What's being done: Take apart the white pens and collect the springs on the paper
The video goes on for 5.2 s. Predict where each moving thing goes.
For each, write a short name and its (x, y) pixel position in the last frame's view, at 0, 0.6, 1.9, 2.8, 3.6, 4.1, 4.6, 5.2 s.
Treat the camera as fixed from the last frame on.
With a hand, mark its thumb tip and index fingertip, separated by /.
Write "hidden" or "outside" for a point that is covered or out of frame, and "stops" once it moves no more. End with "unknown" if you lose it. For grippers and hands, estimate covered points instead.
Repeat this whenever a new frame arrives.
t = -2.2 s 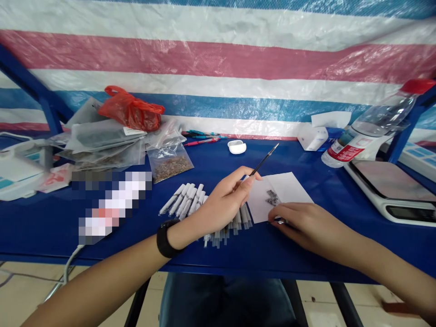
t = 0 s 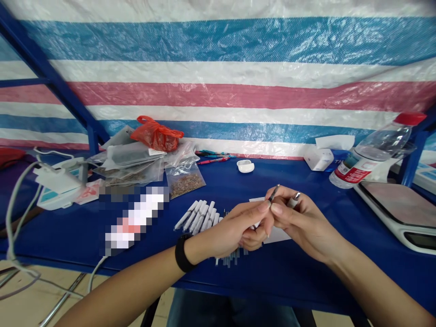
white pen with black refill: (259, 221) (270, 210) (253, 192) (253, 194) (185, 174) (188, 196) stops
gray pen grip with metal tip: (293, 201) (306, 180) (264, 188) (263, 191) (222, 190) (201, 190) stops
small metal spring: (274, 193) (283, 197) hidden hidden hidden hidden hidden hidden
white pen barrel: hidden hidden hidden hidden hidden (187, 203) (221, 170) (215, 162)
left hand: (271, 202)/(265, 235) (281, 208)/(267, 235) (256, 196)/(256, 201) (253, 197)/(254, 199) (187, 187)/(189, 182) (181, 209)/(178, 212) (218, 178)/(215, 179) (213, 168)/(212, 169)
right hand: (273, 201)/(269, 204) (307, 155)/(291, 189) (266, 178)/(261, 180) (261, 180)/(274, 197) (275, 172)/(277, 187) (277, 199)/(284, 207) (247, 200)/(256, 211) (234, 213)/(243, 213)

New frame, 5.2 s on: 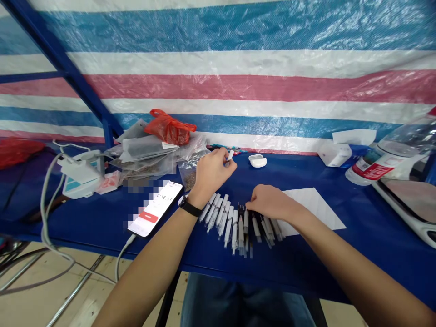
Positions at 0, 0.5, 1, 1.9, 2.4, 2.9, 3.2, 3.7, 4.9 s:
white pen barrel: (230, 156) (254, 172) (265, 182) (262, 183) (271, 193) (273, 193) (273, 194) (273, 194) (267, 182)
black ink refill: (247, 223) (284, 167) (279, 173) (277, 171) (287, 181) (288, 183) (288, 183) (288, 184) (280, 170)
small metal spring: hidden hidden hidden (296, 206) (306, 170) (304, 175) (303, 174) (303, 177) (287, 161)
left hand: (227, 161)/(226, 162) (252, 175)/(252, 175) (266, 181)/(267, 181) (264, 183)/(264, 184) (270, 193)/(272, 195) (273, 194)/(274, 196) (272, 194)/(273, 197) (273, 195)/(274, 198) (267, 185)/(266, 188)
right hand: (248, 206)/(259, 206) (305, 146)/(309, 152) (290, 163)/(292, 164) (291, 206)/(297, 210) (311, 170)/(308, 171) (310, 170)/(305, 170) (312, 169)/(308, 168) (315, 169)/(311, 169) (280, 201)/(282, 203)

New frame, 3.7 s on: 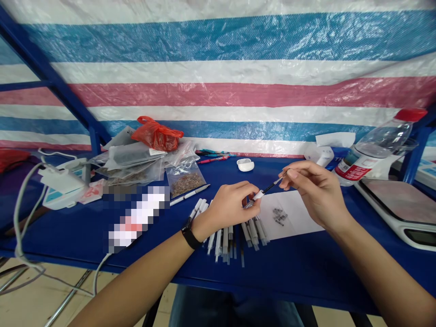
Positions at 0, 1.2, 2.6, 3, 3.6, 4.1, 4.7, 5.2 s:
white pen barrel: (255, 198) (248, 187) (256, 198) (257, 199) (254, 195) (257, 194) (251, 188) (249, 185)
black ink refill: (269, 188) (261, 174) (270, 188) (271, 188) (265, 189) hidden hidden hidden
small metal spring: (278, 181) (267, 166) (279, 181) (280, 182) hidden hidden hidden hidden
gray pen grip with metal tip: hidden hidden (308, 166) (300, 169) (277, 181) (274, 191) (269, 183) (266, 182)
left hand: (255, 199)/(256, 202) (249, 189)/(248, 193) (256, 201)/(256, 202) (256, 202)/(257, 202) (258, 196)/(260, 195) (259, 196)/(258, 196) (254, 188)/(253, 189) (251, 186)/(251, 186)
right hand: (287, 173)/(286, 173) (260, 205)/(264, 207) (309, 161)/(321, 168) (303, 161)/(313, 167) (275, 180)/(281, 181) (274, 176)/(290, 205) (275, 176)/(277, 181) (269, 179)/(274, 186)

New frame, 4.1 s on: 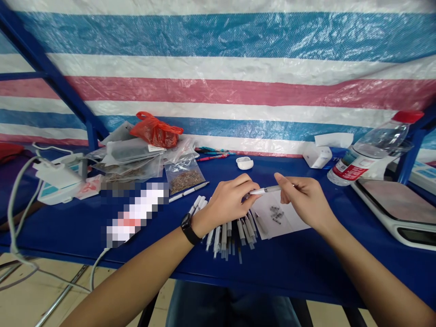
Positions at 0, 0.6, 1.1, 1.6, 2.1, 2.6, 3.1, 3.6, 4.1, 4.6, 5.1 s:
white pen barrel: (256, 192) (251, 185) (248, 183) (251, 185) (257, 189) (191, 191) (180, 200) stops
gray pen grip with metal tip: (273, 189) (269, 181) (266, 180) (266, 183) (271, 188) (202, 186) stops
white pen barrel: hidden hidden hidden hidden hidden hidden (195, 200) (214, 159) (221, 159) (223, 159) (250, 178)
black ink refill: hidden hidden hidden hidden hidden hidden hidden hidden hidden (233, 226) (275, 159)
left hand: (258, 193)/(258, 193) (254, 185)/(253, 187) (251, 183)/(250, 184) (253, 185)/(250, 185) (254, 187)/(254, 192) (187, 192)/(189, 193) (188, 206)/(188, 209) (211, 167)/(210, 168) (216, 164)/(219, 164) (216, 165)/(219, 165) (245, 182)/(247, 182)
right hand: (273, 174)/(289, 203) (275, 173)/(276, 179) (269, 177)/(273, 184) (268, 177)/(277, 190) (265, 174)/(289, 198) (279, 169)/(281, 187) (272, 191)/(278, 198) (266, 204)/(269, 211) (235, 209)/(241, 217) (228, 209)/(236, 216) (297, 147)/(302, 150)

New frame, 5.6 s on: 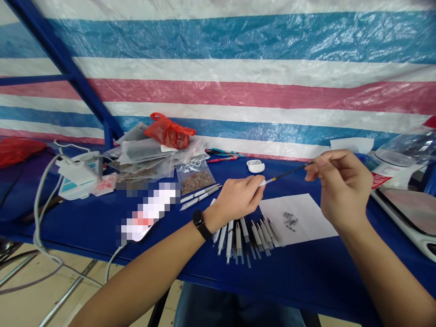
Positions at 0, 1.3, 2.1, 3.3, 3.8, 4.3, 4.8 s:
white pen barrel: (260, 184) (260, 182) (275, 203) (272, 199) (250, 178) (251, 178) (254, 183)
black ink refill: (287, 173) (275, 176) (288, 195) (282, 191) (263, 171) (264, 171) (268, 176)
small metal spring: hidden hidden (302, 186) (291, 184) (270, 166) (271, 167) (275, 172)
gray pen grip with metal tip: hidden hidden hidden hidden hidden (243, 230) (308, 172)
left hand: (261, 185)/(260, 186) (261, 184)/(260, 182) (283, 207)/(281, 208) (279, 203)/(275, 204) (254, 179)/(254, 177) (254, 180)/(254, 178) (258, 184)/(258, 182)
right hand: (314, 159)/(318, 164) (287, 210)/(296, 214) (307, 180)/(298, 176) (293, 184)/(283, 177) (255, 222)/(261, 227) (239, 220)/(250, 228) (308, 164)/(315, 171)

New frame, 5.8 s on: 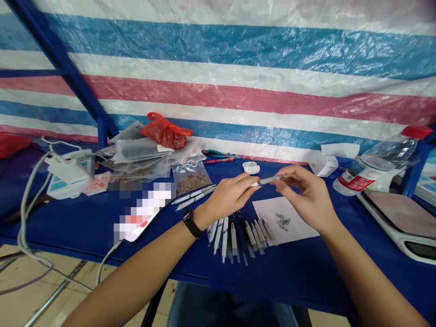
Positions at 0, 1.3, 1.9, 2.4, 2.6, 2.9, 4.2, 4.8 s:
white pen barrel: (253, 184) (256, 190) (257, 187) (260, 190) (231, 179) (208, 182) hidden hidden
gray pen grip with metal tip: (271, 180) (267, 191) (268, 187) (269, 190) (243, 176) (218, 178) (216, 189) hidden
white pen barrel: hidden hidden hidden hidden hidden (204, 213) (199, 206) (226, 173)
left hand: (258, 187)/(260, 182) (259, 191)/(257, 190) (259, 190)/(258, 190) (264, 193)/(258, 192) (236, 180)/(234, 182) (210, 184)/(207, 187) (211, 194)/(204, 196) (224, 176)/(224, 175)
right hand: (272, 181)/(275, 181) (263, 175)/(279, 204) (267, 173)/(275, 197) (268, 172)/(283, 197) (274, 176)/(280, 192) (267, 217)/(282, 223) (283, 192)/(288, 201) (238, 213)/(246, 219)

